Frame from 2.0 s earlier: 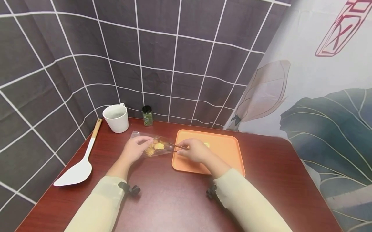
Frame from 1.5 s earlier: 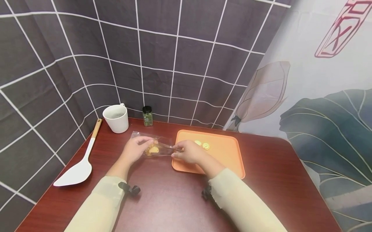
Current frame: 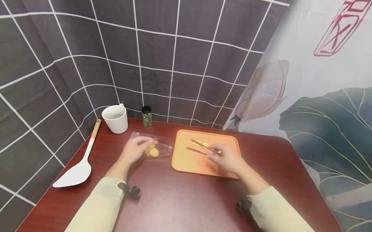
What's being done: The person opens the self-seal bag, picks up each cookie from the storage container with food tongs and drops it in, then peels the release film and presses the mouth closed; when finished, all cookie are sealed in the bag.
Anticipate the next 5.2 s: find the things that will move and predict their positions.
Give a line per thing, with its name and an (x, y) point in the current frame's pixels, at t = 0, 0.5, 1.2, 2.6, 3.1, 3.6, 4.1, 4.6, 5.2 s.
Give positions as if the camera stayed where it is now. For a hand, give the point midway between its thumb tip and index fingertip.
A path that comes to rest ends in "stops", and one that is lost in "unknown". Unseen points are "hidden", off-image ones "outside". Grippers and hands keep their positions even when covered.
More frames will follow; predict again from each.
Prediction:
metal food tongs: (206, 150) (222, 149) (221, 150) (191, 150) (181, 148) (175, 146) (174, 146) (173, 147) (184, 148)
round pale yellow cookie: (206, 145) (206, 145) (206, 145) (176, 147) (165, 145) (157, 145) (158, 144) (157, 146) (159, 148)
right hand: (210, 153) (224, 152) (224, 154) (197, 153) (184, 151) (176, 150) (176, 150) (175, 152) (188, 151)

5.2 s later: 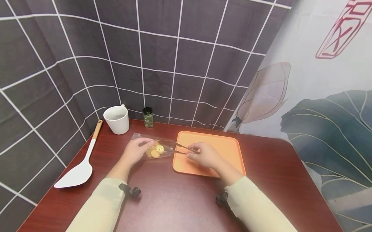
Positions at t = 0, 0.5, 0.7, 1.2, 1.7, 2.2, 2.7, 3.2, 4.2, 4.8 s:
metal food tongs: (185, 150) (206, 151) (211, 150) (214, 150) (213, 150) (209, 150) (198, 151) (189, 151) (176, 146) (175, 146)
round pale yellow cookie: (198, 144) (198, 144) (198, 144) (198, 144) (198, 144) (194, 145) (182, 147) (174, 147) (159, 142) (158, 143)
right hand: (189, 152) (208, 154) (213, 153) (217, 152) (216, 152) (213, 153) (202, 154) (194, 154) (178, 149) (177, 149)

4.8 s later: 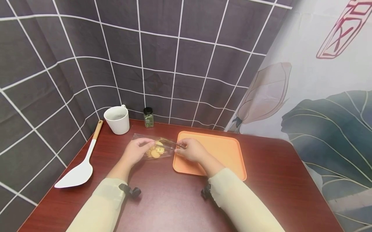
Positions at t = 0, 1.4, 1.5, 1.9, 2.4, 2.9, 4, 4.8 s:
metal food tongs: (175, 146) (231, 153) (238, 153) (257, 157) (269, 162) (269, 164) hidden (272, 171)
right hand: (178, 149) (235, 155) (241, 156) (261, 160) (277, 164) (277, 167) (258, 155) (207, 151)

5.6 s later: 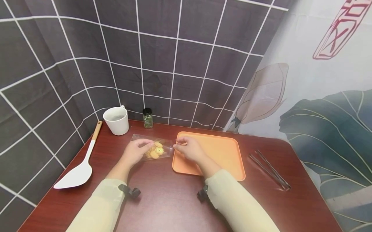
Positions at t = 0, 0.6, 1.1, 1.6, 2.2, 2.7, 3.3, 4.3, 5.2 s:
left hand: (155, 143) (155, 143) (155, 143) (155, 142) (159, 136) (166, 133) (162, 133) (160, 129) (162, 125)
right hand: (176, 144) (171, 140) (171, 143) (169, 140) (167, 138) (165, 135) (164, 132) (164, 128) (164, 125)

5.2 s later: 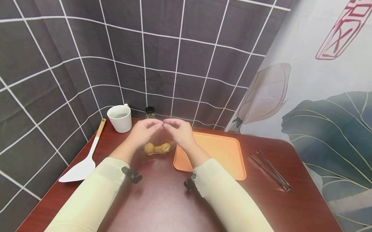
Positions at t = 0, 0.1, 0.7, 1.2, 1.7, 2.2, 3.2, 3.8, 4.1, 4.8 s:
thin clear release film strip: hidden hidden hidden hidden hidden (166, 121) (188, 126) (201, 128) (210, 131) (253, 147)
left hand: (164, 124) (164, 124) (164, 124) (164, 125) (164, 125) (162, 123) (154, 119) (152, 118) stops
right hand: (166, 123) (166, 123) (164, 124) (166, 123) (166, 122) (170, 120) (201, 123) (216, 126) (224, 128) (266, 142)

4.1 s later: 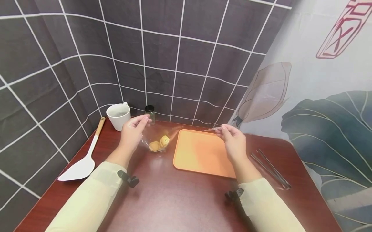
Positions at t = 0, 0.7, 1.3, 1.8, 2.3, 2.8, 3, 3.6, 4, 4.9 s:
thin clear release film strip: (210, 130) (253, 146) (262, 157) (266, 157) stops
right hand: (224, 127) (266, 141) (279, 152) (289, 155) (284, 147) (241, 136) (223, 133) (190, 130) (177, 133) (176, 129)

